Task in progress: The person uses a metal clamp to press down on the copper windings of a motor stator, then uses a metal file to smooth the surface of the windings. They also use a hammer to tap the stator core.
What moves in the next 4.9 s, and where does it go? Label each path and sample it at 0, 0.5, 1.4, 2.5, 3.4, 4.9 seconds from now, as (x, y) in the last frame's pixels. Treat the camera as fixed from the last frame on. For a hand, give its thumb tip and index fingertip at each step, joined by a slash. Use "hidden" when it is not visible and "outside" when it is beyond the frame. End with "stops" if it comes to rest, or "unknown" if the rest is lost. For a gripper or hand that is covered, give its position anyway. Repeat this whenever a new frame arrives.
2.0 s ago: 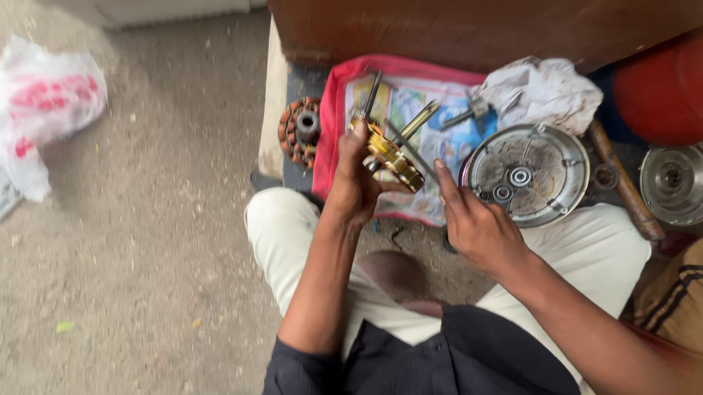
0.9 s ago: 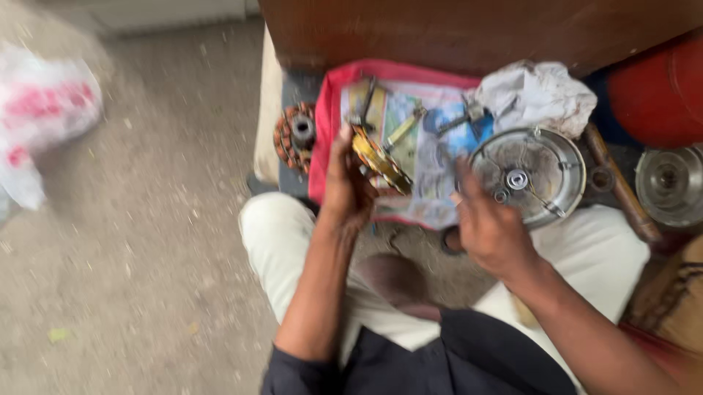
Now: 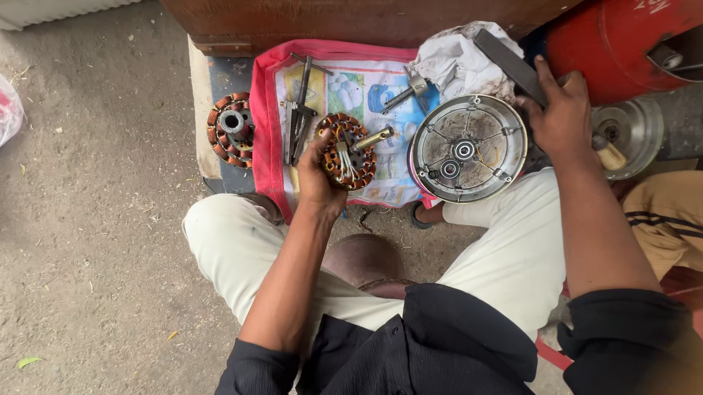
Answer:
copper-wound stator with shaft: (345, 151) (364, 145) (366, 147) (366, 147) (358, 135) (367, 145)
metal file with pale handle: (533, 86) (531, 87) (562, 110) stops
short steel pipe sleeve: (234, 123) (234, 123) (234, 123) (234, 123) (234, 123) (252, 124)
small ball bearing: (449, 169) (449, 169) (444, 177) (365, 157) hidden hidden
left hand: (323, 132)/(345, 121) (313, 123)/(355, 114) (334, 150)/(323, 137) (330, 150)/(318, 139) (364, 173)/(365, 134) (292, 135)/(272, 117)
right hand: (516, 98)/(536, 56) (522, 115)/(526, 105) (435, 191)/(434, 169) (357, 177)/(353, 148) (370, 163)/(371, 131) (556, 186)/(576, 174)

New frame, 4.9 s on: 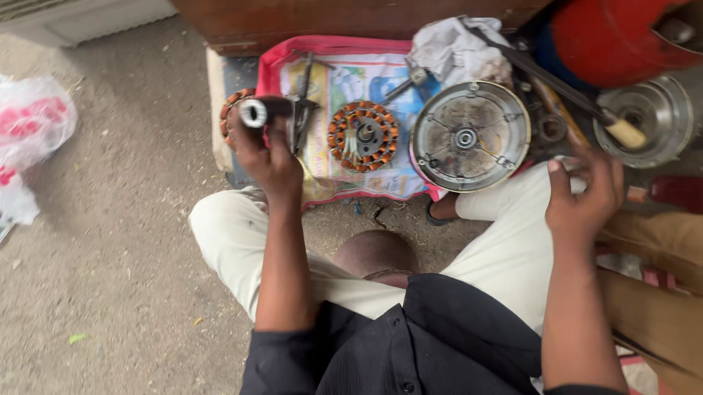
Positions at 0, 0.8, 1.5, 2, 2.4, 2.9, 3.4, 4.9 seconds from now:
ball-peen hammer: (562, 115) (568, 115) (604, 121) (577, 155) (481, 128) (398, 117) (410, 131) (411, 123)
short steel pipe sleeve: (254, 114) (368, 114) (365, 87) (375, 129) stops
left hand: (282, 119)/(262, 102) (384, 124)/(370, 98) (374, 100)/(358, 76) (377, 146)/(369, 114) (382, 148)/(370, 112) (375, 144)/(365, 108) stops
right hand: (551, 168)/(571, 154) (571, 148)/(590, 118) (623, 175)/(631, 147) (539, 239)/(552, 207) (461, 204)/(500, 163) (419, 191)/(436, 132) (429, 193)/(441, 138) (423, 196)/(444, 147)

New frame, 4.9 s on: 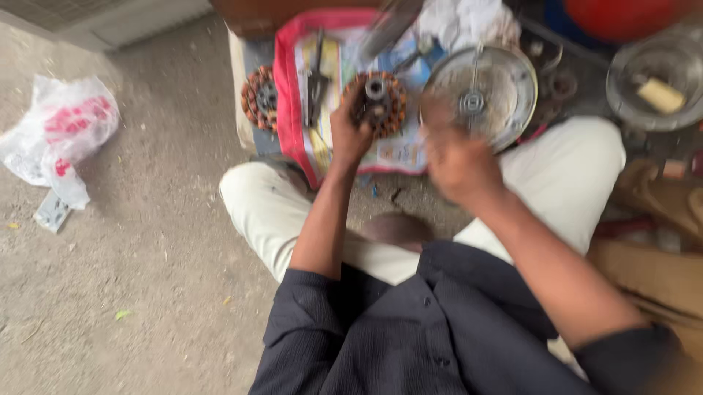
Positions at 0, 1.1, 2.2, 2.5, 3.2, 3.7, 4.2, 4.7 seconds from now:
copper-wound stator with shaft: (377, 108) (377, 108) (377, 108) (377, 105) (378, 104) (376, 105) (316, 117) (351, 154)
ball-peen hammer: (409, 71) (445, 95) (473, 110) (471, 110) (473, 112) (541, 113) (611, 87) (578, 84)
short steel pipe sleeve: (376, 90) (369, 85) (299, 60) (306, 66) stops
small ball bearing: hidden hidden (369, 97) hidden hidden hidden hidden (314, 136)
left hand: (382, 99)/(371, 60) (380, 96)/(364, 61) (324, 98)/(312, 54) (372, 118)/(365, 71) (371, 111)/(362, 77) (372, 93)/(374, 79) (275, 100)/(302, 83) (282, 122)/(313, 124)
right hand: (419, 133)/(436, 81) (441, 136)/(458, 88) (462, 138)/(479, 97) (460, 139)/(477, 99) (460, 140)/(478, 100) (519, 142)/(550, 106) (585, 128)/(595, 137) (551, 109)/(561, 131)

